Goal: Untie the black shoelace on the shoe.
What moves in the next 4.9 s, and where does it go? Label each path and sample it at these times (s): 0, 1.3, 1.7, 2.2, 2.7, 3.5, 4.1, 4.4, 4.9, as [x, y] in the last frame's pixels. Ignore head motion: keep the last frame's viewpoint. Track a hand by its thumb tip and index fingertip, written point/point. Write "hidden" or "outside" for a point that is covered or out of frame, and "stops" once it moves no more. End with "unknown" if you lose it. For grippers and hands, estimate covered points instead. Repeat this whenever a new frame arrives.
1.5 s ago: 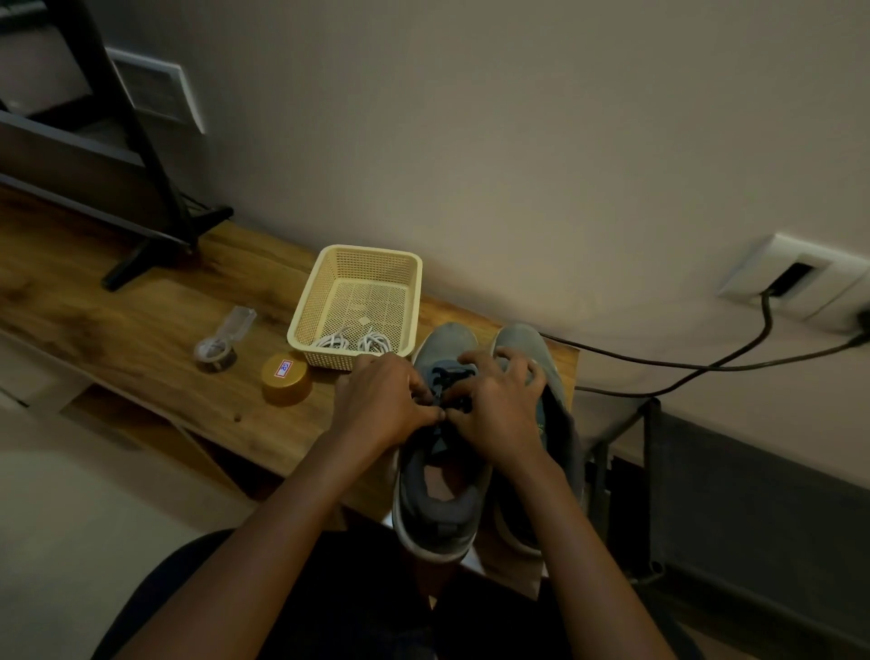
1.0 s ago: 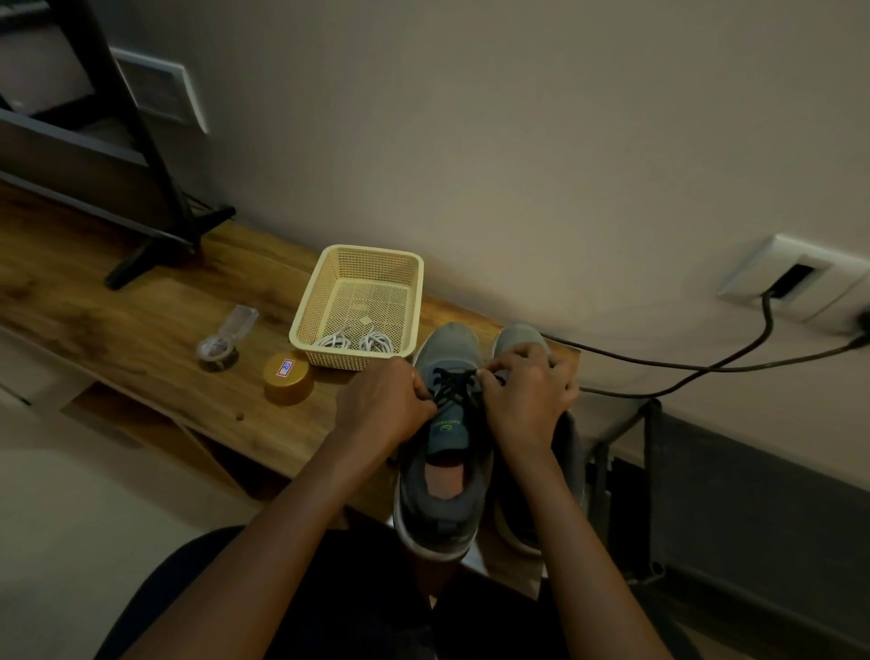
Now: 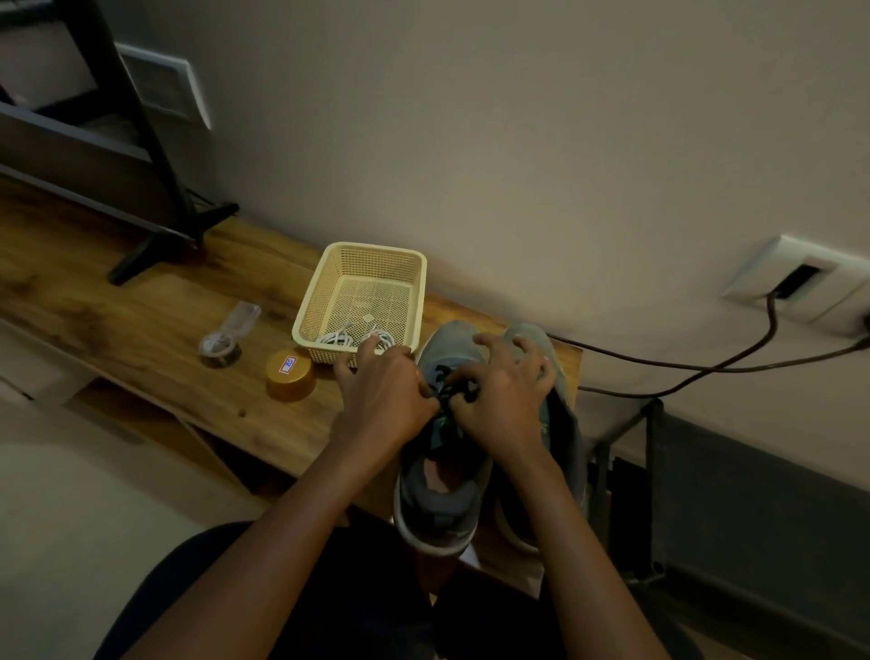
black shoelace: [447, 389] [453, 384] [442, 388] [448, 391] [451, 385] [454, 380] [458, 381] [460, 382] [472, 385]
left hand: [436, 392]/[428, 389] [432, 389]/[426, 386] [430, 390]/[425, 385] [431, 390]/[425, 386] [428, 387]/[420, 391] [438, 394]/[420, 393] [436, 400]/[423, 401] [461, 396]/[459, 367] [467, 387]/[462, 375]
right hand: [459, 389]/[448, 374] [480, 369]/[482, 368] [446, 394]/[446, 387] [457, 395]/[447, 376] [483, 373]/[479, 363] [468, 376]/[467, 358] [524, 357]/[523, 355] [512, 361]/[520, 343] [468, 394]/[485, 402]

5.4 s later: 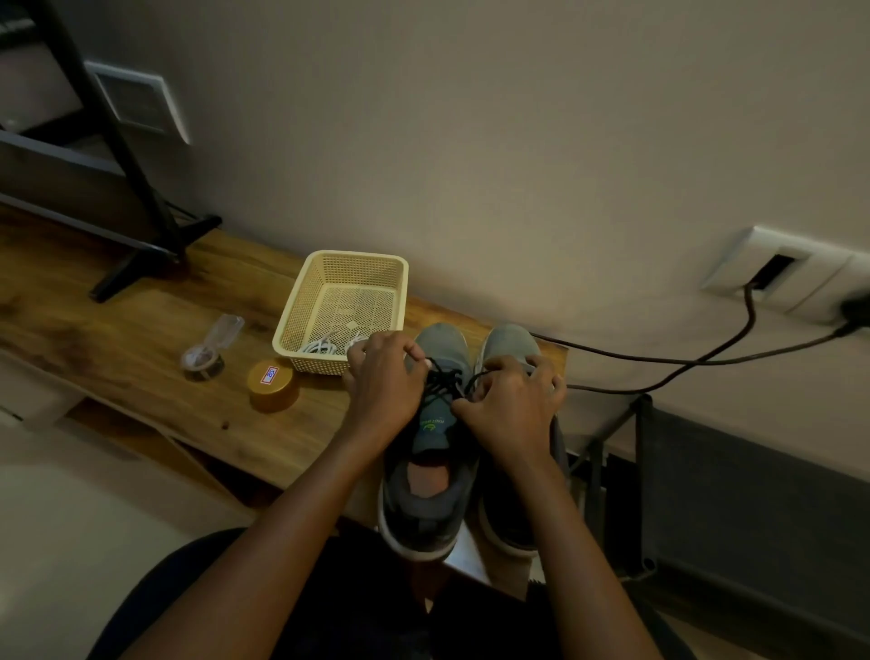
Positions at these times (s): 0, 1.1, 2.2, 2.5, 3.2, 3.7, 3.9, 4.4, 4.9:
black shoelace: [443, 382] [447, 386] [452, 386] [435, 382] [439, 383] [451, 386] [441, 384] [443, 388] [403, 395]
left hand: [425, 354]/[419, 352] [434, 368]/[426, 332] [453, 390]/[448, 380] [411, 354]/[408, 350] [413, 358]/[408, 355] [447, 382]/[441, 378] [421, 360]/[415, 362] [424, 370]/[425, 348] [380, 322]/[374, 327]
right hand: [463, 394]/[483, 379] [457, 395]/[477, 354] [454, 389]/[480, 359] [462, 394]/[479, 376] [460, 395]/[473, 381] [457, 393]/[472, 386] [458, 396]/[474, 388] [452, 394]/[470, 391] [463, 402]/[482, 393]

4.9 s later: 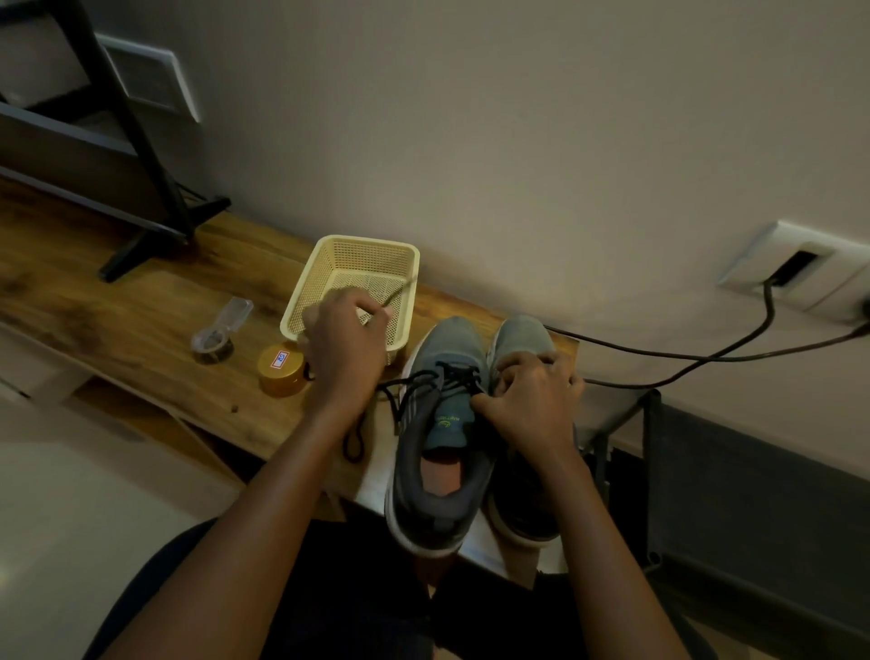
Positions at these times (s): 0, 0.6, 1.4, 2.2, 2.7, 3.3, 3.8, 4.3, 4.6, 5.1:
black shoelace: [415, 382] [423, 379] [448, 372] [449, 371] [450, 369] [441, 371] [443, 372] [450, 368] [448, 369] [442, 371]
left hand: [393, 308]/[388, 313] [432, 356]/[421, 337] [438, 384]/[429, 376] [437, 376]/[424, 366] [440, 378]/[427, 367] stops
right hand: [475, 391]/[494, 383] [461, 371]/[461, 369] [479, 361]/[478, 349] [478, 362]/[473, 350] [473, 357]/[468, 353] [461, 368]/[461, 366] [453, 377]/[443, 365] [467, 373]/[455, 350] [471, 362]/[467, 362] [447, 382]/[439, 370]

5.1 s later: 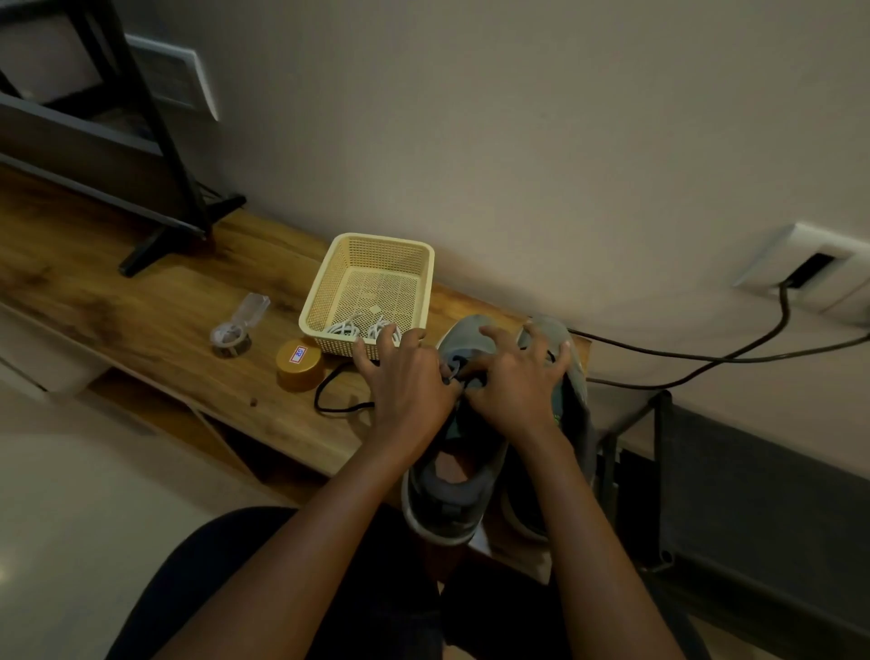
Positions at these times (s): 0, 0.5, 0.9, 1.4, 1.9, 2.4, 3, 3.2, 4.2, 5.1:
black shoelace: [459, 367] [476, 364] [460, 369] [466, 367] [471, 366] [461, 370] [458, 372] [460, 369] [492, 365] [489, 368]
left hand: [454, 375]/[446, 370] [454, 375]/[449, 372] [448, 372]/[444, 368] [453, 375]/[447, 370] [451, 376]/[440, 376] [453, 377]/[442, 372] [453, 377]/[438, 367] [454, 377]/[442, 374] [489, 351]/[487, 343] [481, 373]/[487, 358]
right hand: [464, 379]/[456, 367] [524, 337]/[532, 330] [466, 379]/[459, 370] [499, 365]/[490, 345] [510, 348]/[514, 345] [474, 369]/[471, 365] [468, 373]/[464, 367] [490, 356]/[490, 353] [492, 359]/[499, 367] [480, 376]/[495, 373]

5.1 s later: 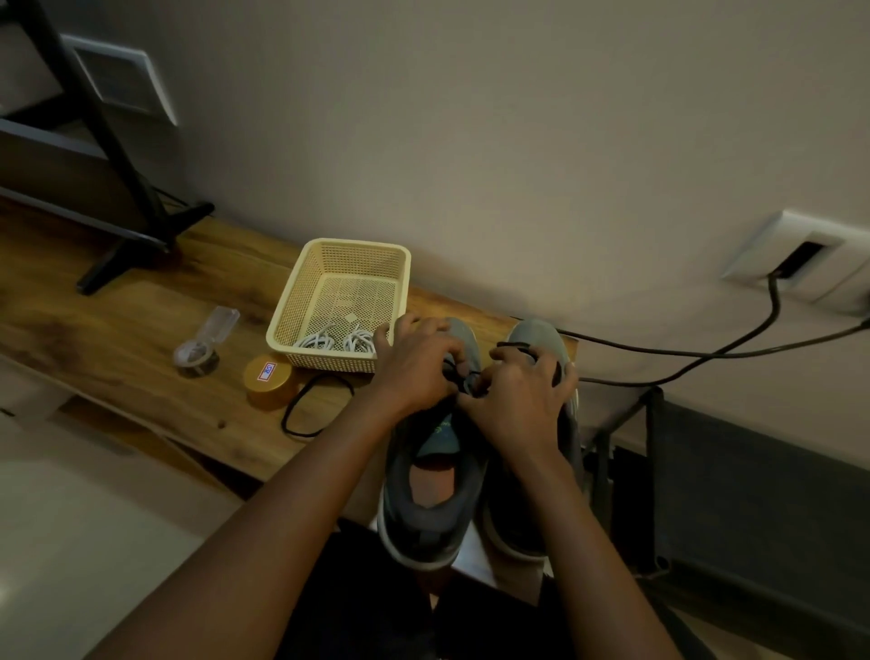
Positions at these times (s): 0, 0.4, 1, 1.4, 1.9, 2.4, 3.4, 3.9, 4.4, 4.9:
left hand: [461, 382]/[467, 366] [462, 367]/[462, 373] [467, 379]/[467, 365] [451, 342]/[452, 343] [468, 376]/[467, 370] [464, 373]/[467, 345] [468, 378]/[468, 371] [433, 342]/[435, 336] [466, 368]/[463, 365] [459, 373]/[466, 348]
right hand: [459, 387]/[476, 381] [472, 383]/[485, 385] [468, 378]/[487, 379] [477, 385]/[494, 366] [473, 381]/[490, 376] [474, 383]/[491, 373] [469, 381]/[486, 383] stops

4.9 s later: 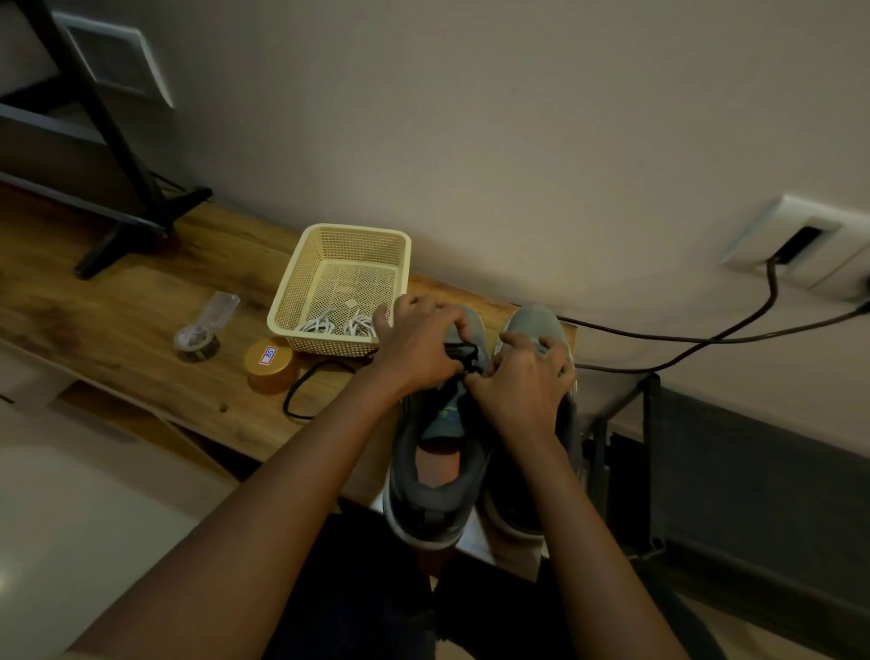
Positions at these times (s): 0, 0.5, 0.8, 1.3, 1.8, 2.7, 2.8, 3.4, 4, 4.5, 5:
black shoelace: [464, 354] [469, 354] [466, 358] [483, 345] [459, 356] [463, 357] [464, 357] [475, 366] [456, 356] [464, 358] [439, 361]
left hand: [460, 358]/[468, 332] [474, 333]/[467, 329] [456, 323]/[471, 318] [454, 343]/[473, 329] [468, 362]/[467, 351] [465, 368]/[463, 352] [469, 365]/[464, 354] [463, 355]/[460, 356] [435, 312]/[437, 324] [465, 370]/[464, 349] [419, 303]/[413, 304]
right hand: [473, 369]/[491, 366] [476, 353]/[490, 356] [477, 355]/[482, 344] [511, 333]/[512, 342] [469, 355]/[486, 364] [483, 350]/[485, 347] [481, 356]/[472, 352] [512, 340]/[512, 351] [475, 365]/[487, 375] [471, 362]/[486, 364] [478, 368]/[494, 376]

